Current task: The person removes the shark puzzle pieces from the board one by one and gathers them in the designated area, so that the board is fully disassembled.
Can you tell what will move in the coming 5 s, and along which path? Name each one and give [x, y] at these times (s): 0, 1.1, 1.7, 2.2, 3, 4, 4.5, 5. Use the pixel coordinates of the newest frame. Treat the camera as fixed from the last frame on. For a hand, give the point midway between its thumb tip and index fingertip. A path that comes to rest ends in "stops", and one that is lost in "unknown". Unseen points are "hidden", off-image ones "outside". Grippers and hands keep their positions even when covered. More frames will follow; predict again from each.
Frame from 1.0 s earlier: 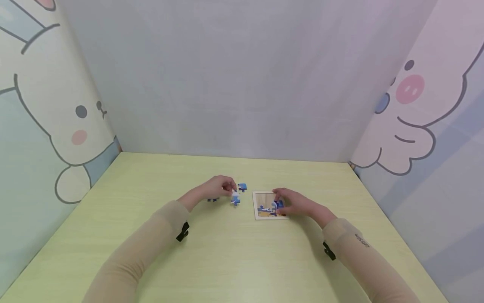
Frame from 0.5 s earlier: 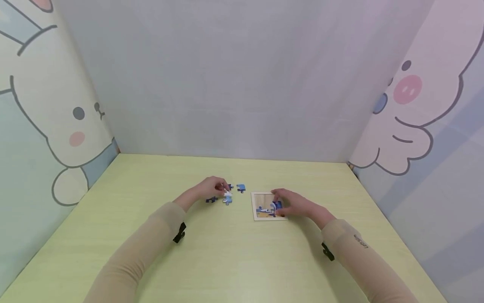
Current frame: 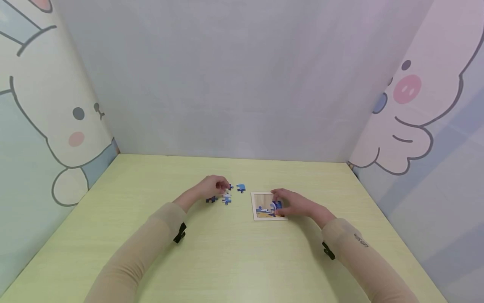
blue shark puzzle piece: [277, 205] [277, 205] [277, 205] [277, 205] [277, 204] [277, 202] [274, 198] [267, 194]
left hand: [226, 191] [256, 197] [274, 204] [275, 207] [276, 207] [275, 202] [272, 198] [265, 194]

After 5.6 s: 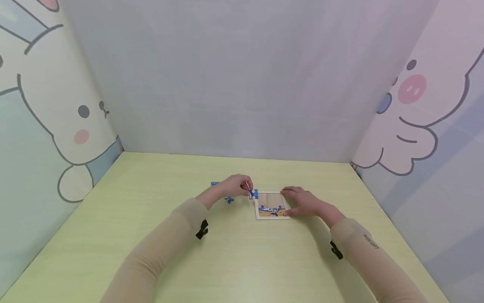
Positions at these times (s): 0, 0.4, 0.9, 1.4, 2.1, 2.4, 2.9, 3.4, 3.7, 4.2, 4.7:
blue shark puzzle piece: [254, 194] [245, 196] stops
left hand: [251, 195] [243, 197] [242, 198] [252, 200] [263, 212] [263, 213] [263, 213] [263, 213] [263, 213] [264, 210] [265, 207]

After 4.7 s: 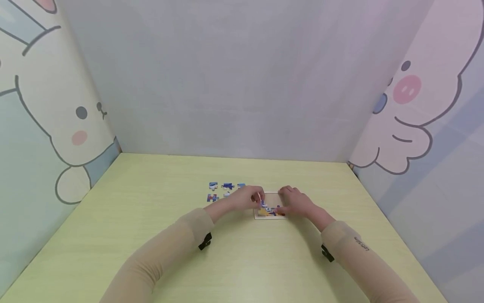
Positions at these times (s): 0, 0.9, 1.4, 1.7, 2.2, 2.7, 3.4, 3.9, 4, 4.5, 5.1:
blue and sandy yellow corner puzzle piece: [263, 210] [249, 203] [233, 202] [221, 202] [208, 207] stops
left hand: [263, 207] [249, 201] [232, 199] [219, 200] [207, 205] [208, 209] [221, 200] [246, 199] [250, 200] [266, 208] [270, 215]

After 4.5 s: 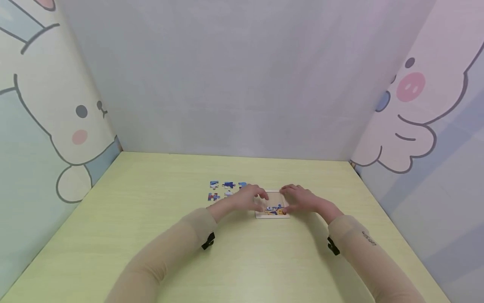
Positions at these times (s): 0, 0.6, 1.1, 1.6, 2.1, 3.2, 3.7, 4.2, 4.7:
navy, white and yellow edge puzzle piece: [271, 210] [271, 210] [271, 210] [272, 210] [272, 209] [262, 199] [250, 197] [238, 202] [229, 211]
left hand: [266, 207] [271, 214] [270, 215] [270, 213] [270, 212] [259, 200] [247, 199] [234, 203] [224, 212]

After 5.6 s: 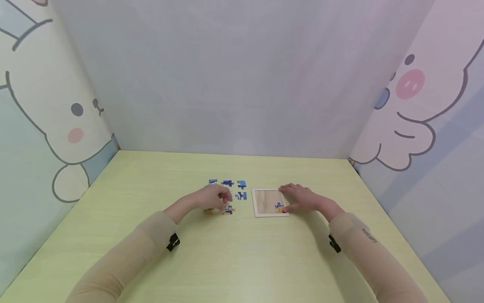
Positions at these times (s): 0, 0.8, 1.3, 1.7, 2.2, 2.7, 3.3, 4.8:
orange and blue corner puzzle piece: [280, 208] [280, 208] [280, 208] [280, 208] [280, 208] [281, 208] [282, 208] [266, 196]
left hand: [228, 207] [260, 198] [274, 207] [277, 211] [277, 212] [279, 208] [281, 206] [264, 195]

